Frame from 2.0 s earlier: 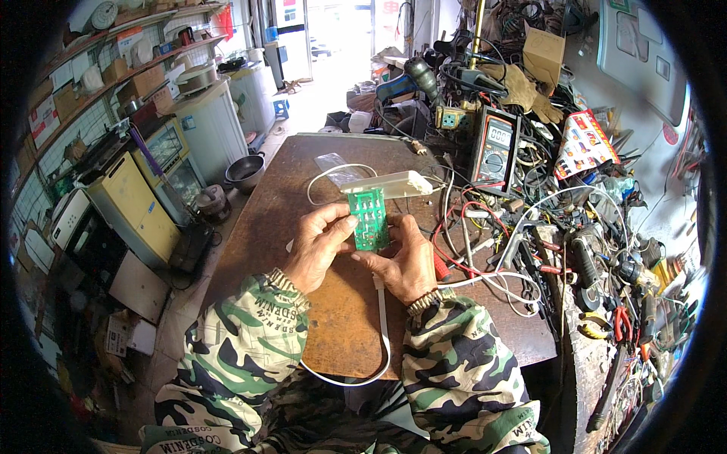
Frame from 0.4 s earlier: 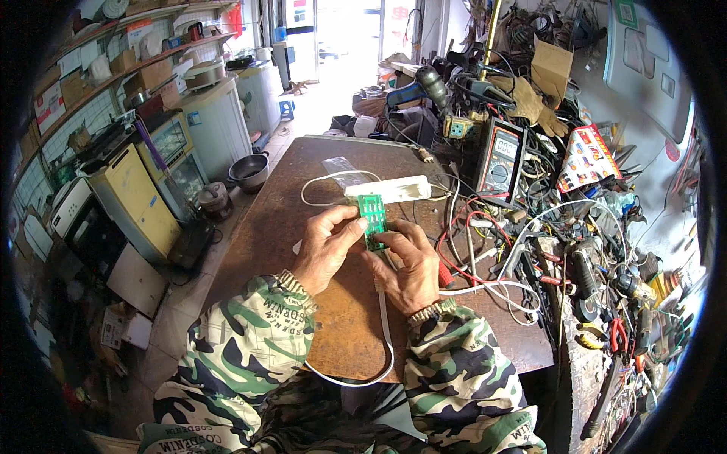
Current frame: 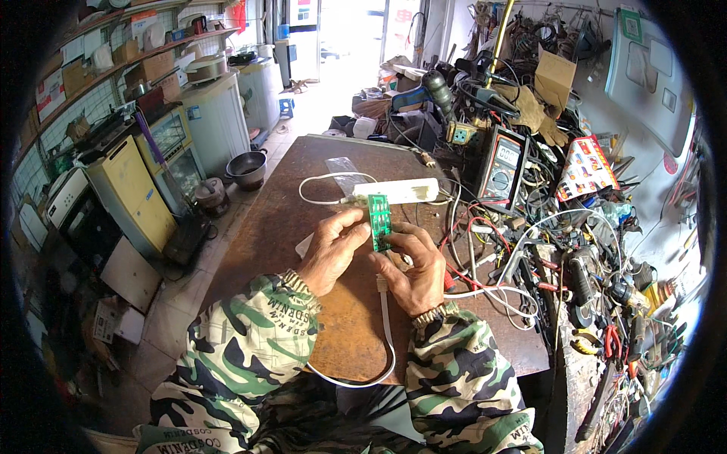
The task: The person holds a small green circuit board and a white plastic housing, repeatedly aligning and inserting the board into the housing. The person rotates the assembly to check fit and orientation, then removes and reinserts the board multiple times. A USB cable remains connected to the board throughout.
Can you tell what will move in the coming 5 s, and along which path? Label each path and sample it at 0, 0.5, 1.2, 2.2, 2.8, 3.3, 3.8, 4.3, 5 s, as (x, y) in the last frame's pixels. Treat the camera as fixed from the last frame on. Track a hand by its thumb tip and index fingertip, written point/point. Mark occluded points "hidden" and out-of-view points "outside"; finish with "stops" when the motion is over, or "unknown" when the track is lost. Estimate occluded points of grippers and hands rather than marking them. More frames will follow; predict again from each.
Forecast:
white plastic housing: (396, 191) (405, 190) (406, 192) (401, 190) (375, 183) (388, 182) stops
right hand: (377, 257)/(389, 237) (376, 257)/(390, 239) (373, 257)/(391, 241) (376, 253)/(391, 233) (409, 234)/(395, 227) (410, 235)/(397, 231) (406, 235)/(393, 230) stops

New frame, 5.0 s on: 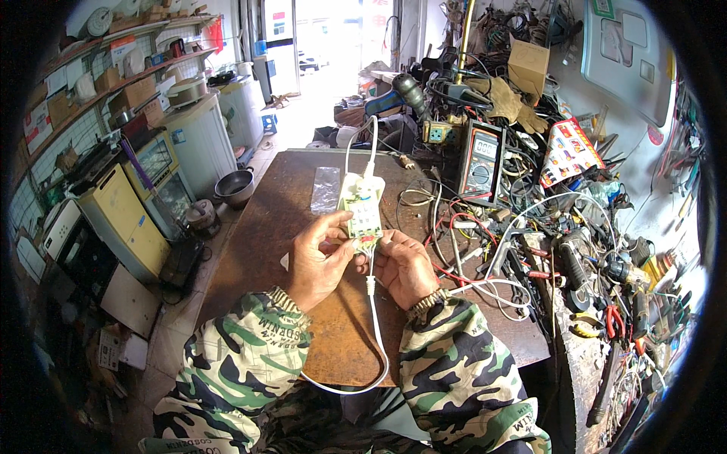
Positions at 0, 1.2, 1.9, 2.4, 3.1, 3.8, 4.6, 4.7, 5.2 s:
left hand: (354, 243)/(349, 214) (353, 242)/(347, 212) (354, 244)/(345, 209) (357, 242)/(342, 204) stops

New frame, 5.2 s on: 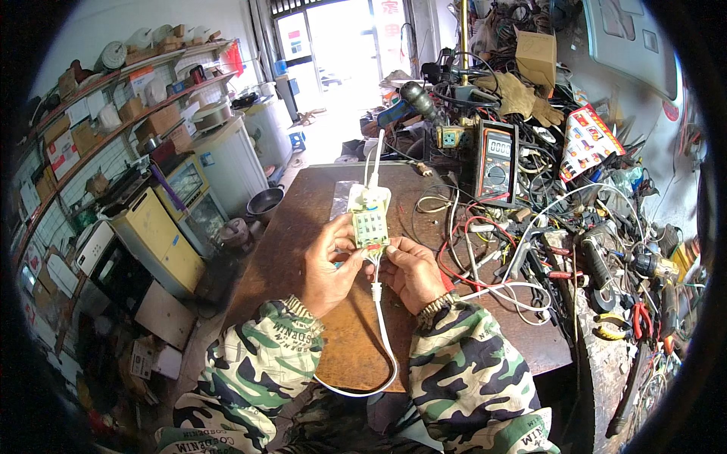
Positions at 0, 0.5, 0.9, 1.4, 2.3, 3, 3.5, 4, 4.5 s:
green circuit board: (370, 228) (370, 228) (373, 233) (364, 237) (370, 241) stops
white plastic housing: (369, 199) (364, 200) (376, 220) (379, 211) (385, 212) (389, 214) stops
left hand: (365, 253)/(350, 215) (366, 253)/(352, 218) (369, 251)/(367, 241) (353, 248)/(371, 233) (356, 249)/(374, 234) stops
right hand: (389, 247)/(377, 245) (390, 247)/(378, 247) (378, 261)/(382, 249) (373, 275)/(374, 254) (385, 257)/(385, 246) stops

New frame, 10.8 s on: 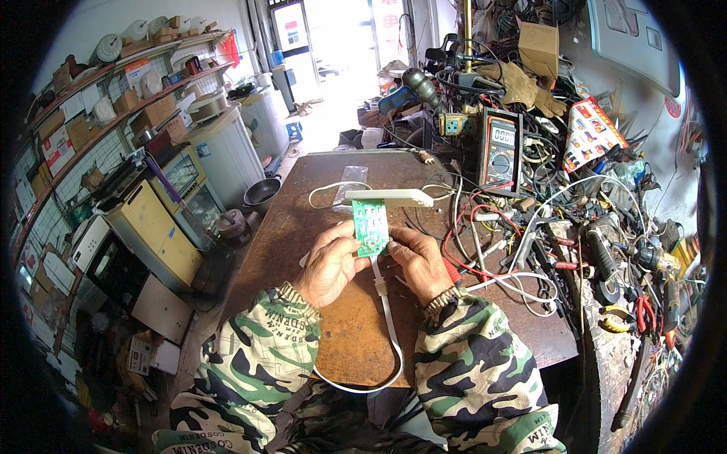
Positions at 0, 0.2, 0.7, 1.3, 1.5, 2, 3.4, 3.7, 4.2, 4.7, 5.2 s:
right hand: (392, 245)/(379, 233) (392, 245)/(379, 233) (393, 245)/(380, 233) (392, 245)/(380, 234) (391, 245)/(381, 233) (391, 245)/(381, 234) (391, 245)/(378, 235) (391, 246)/(377, 234) (390, 245)/(378, 234) (400, 248)/(390, 218) (395, 251)/(384, 220)

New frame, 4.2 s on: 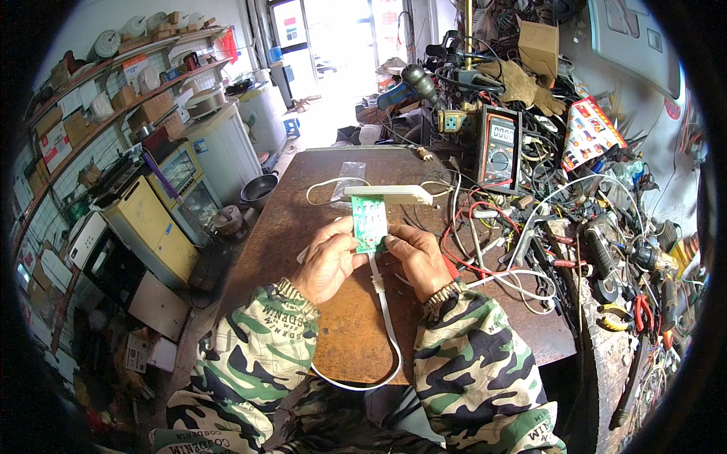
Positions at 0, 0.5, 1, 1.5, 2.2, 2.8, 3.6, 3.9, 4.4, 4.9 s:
green circuit board: (369, 224) (368, 225) (370, 228) (371, 228) (369, 228) (365, 224) (362, 223) (363, 222) (349, 215) (331, 197)
white plastic housing: (389, 194) (388, 196) (393, 201) (393, 201) (392, 201) (386, 196) (383, 195) (383, 195) (367, 182) (349, 161)
white cable: (392, 337) (391, 337) (390, 339) (390, 339) (390, 340) (389, 337) (387, 335) (388, 336) (385, 328) (387, 311)
left hand: (357, 238)/(376, 217) (354, 241)/(371, 221) (357, 243)/(373, 223) (357, 243)/(374, 223) (357, 241)/(373, 224) (355, 235)/(369, 222) (351, 236)/(367, 218) (352, 237)/(368, 219) (337, 226)/(354, 206) (318, 206)/(338, 188)
right hand: (389, 242)/(376, 231) (398, 245)/(388, 214) (394, 248)/(383, 216) (392, 245)/(381, 218) (390, 246)/(380, 223) (387, 248)/(375, 231) (386, 251)/(373, 234) (387, 252)/(374, 235) (408, 230)/(404, 214) (418, 233)/(416, 225)

